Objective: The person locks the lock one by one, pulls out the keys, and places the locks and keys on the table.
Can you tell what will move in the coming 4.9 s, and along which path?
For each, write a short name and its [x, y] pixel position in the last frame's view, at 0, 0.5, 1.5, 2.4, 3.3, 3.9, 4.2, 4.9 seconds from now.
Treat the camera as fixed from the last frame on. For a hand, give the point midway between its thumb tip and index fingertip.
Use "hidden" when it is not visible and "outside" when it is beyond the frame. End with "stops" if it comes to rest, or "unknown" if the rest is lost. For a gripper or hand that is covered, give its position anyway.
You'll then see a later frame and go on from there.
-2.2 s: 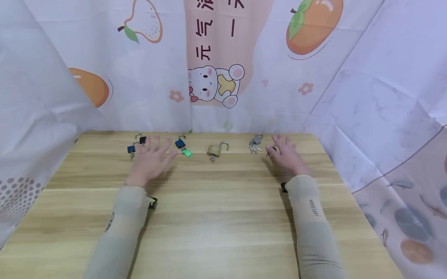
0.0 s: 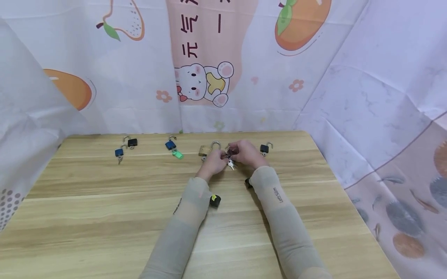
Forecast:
silver padlock: [230, 153] [226, 156] [208, 150] [199, 157] stops
bunch of silver keys: [230, 164] [229, 165] [207, 163] [197, 170] [197, 169] [197, 168] [196, 166] [199, 169]
left hand: [232, 161] [229, 155] [210, 151] [200, 158] [202, 157] stops
right hand: [233, 152] [231, 149] [213, 144] [199, 143] stops

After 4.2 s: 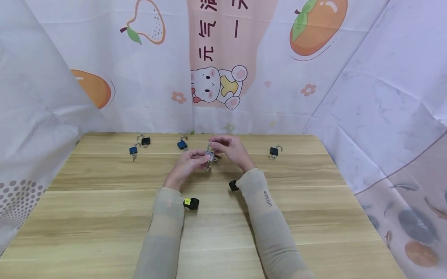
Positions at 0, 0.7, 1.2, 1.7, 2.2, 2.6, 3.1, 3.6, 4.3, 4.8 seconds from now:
silver padlock: [210, 156] [213, 156] [210, 155] [208, 154] [208, 151] [206, 152] [203, 146] [204, 147] [207, 143] [206, 143]
bunch of silver keys: [208, 166] [211, 168] [207, 167] [206, 166] [206, 164] [206, 164] [204, 157] [206, 157] [209, 155] [210, 159]
left hand: [214, 157] [216, 157] [214, 155] [212, 154] [211, 152] [209, 153] [205, 147] [206, 147] [213, 154] [211, 155]

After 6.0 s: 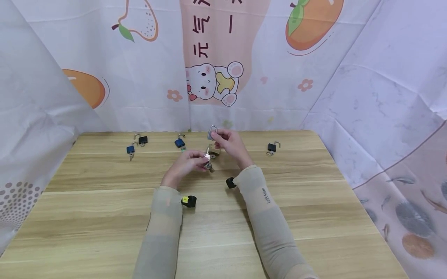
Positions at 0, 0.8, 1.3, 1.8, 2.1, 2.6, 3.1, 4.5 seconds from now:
silver padlock: [212, 134] [209, 138] [205, 141] [203, 143] [198, 146] [183, 154] [182, 160] [181, 162]
bunch of silver keys: [209, 162] [187, 177] stops
left hand: [211, 160] [187, 174] [184, 171] [183, 171] [183, 166] [181, 155] [181, 159] [179, 161]
right hand: [214, 134] [210, 137] [206, 141] [205, 143] [200, 145] [187, 154] stops

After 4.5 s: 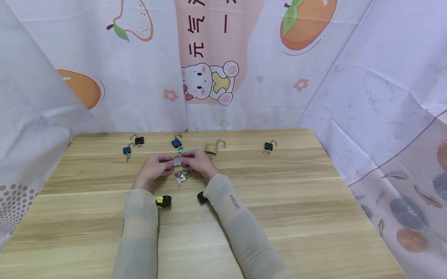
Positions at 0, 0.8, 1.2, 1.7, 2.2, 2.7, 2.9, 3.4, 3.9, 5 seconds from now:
blue padlock: [177, 143] [177, 143] [177, 143] [177, 144] [177, 145] [177, 146] [176, 147] [175, 144] [195, 138] [204, 145]
key with green tag: [182, 150] [182, 150] [182, 150] [178, 154] [178, 155] [178, 157] [178, 157] [178, 156] [195, 154] [205, 159]
left hand: [176, 161] [173, 146] [174, 144] [177, 144] [177, 145] [177, 146] [176, 148] [176, 147] [196, 142] [207, 147]
right hand: [182, 157] [188, 142] [187, 140] [186, 143] [186, 147] [185, 148] [184, 149] [183, 145] [202, 139] [214, 137]

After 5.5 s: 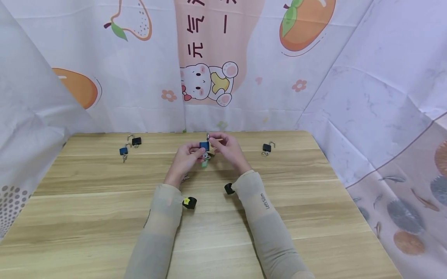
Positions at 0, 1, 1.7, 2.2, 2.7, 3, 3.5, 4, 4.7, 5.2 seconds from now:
blue padlock: [205, 146] [213, 150] [212, 149] [212, 149] [213, 148] [216, 147] [222, 144] [222, 140] stops
key with green tag: [205, 160] [211, 164] [210, 163] [209, 163] [210, 163] [214, 163] [221, 158] [224, 151] stops
left hand: [207, 148] [216, 152] [214, 150] [215, 150] [216, 149] [220, 149] [225, 152] [227, 148] stops
right hand: [212, 137] [215, 137] [215, 140] [215, 141] [217, 140] [220, 140] [226, 134] [227, 132] [224, 138] [224, 137]

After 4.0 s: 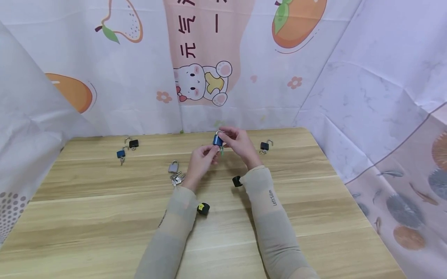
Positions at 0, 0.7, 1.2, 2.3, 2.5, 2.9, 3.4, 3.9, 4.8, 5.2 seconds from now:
blue padlock: [218, 140] [217, 139] [217, 140] [227, 133] [226, 135] [224, 136] [223, 138] [223, 139] [224, 146] [224, 150]
key with green tag: [220, 150] [220, 150] [219, 150] [220, 177] [220, 180] stops
left hand: [223, 148] [221, 146] [222, 148] [230, 167] [230, 171] [229, 174] [227, 174] [226, 172] [223, 154] [225, 155]
right hand: [222, 131] [219, 137] [220, 137] [230, 131] [230, 132] [228, 135] [227, 137] [227, 138] [228, 145] [227, 149]

